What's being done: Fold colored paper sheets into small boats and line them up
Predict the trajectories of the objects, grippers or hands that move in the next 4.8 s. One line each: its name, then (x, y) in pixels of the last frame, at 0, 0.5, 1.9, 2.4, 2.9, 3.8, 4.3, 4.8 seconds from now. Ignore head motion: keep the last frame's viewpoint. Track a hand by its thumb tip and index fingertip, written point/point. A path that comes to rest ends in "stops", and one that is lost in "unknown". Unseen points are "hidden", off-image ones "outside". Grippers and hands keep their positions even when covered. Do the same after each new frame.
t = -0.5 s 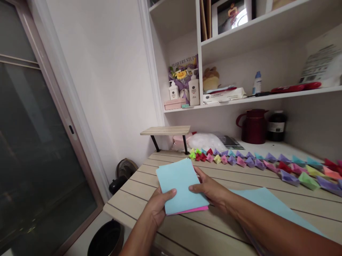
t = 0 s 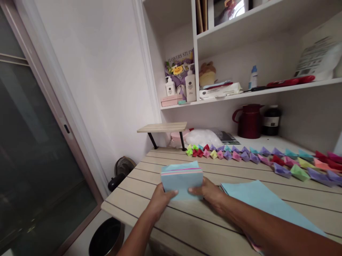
small stack of colored paper, blue on top: (182, 181) (176, 175) hidden hidden (169, 123) stops
thick stack of colored paper, blue on top: (267, 208) (267, 208) hidden hidden hidden (273, 205) (225, 189) (172, 168)
left hand: (180, 189)/(178, 179) (176, 187)/(173, 172) (171, 167)/(174, 173) (170, 168)/(174, 173) (170, 167)/(173, 173) (263, 248)/(224, 190) (224, 230)/(215, 195) (166, 184)/(166, 172)
right hand: (189, 190)/(183, 177) (186, 179)/(180, 167) unknown

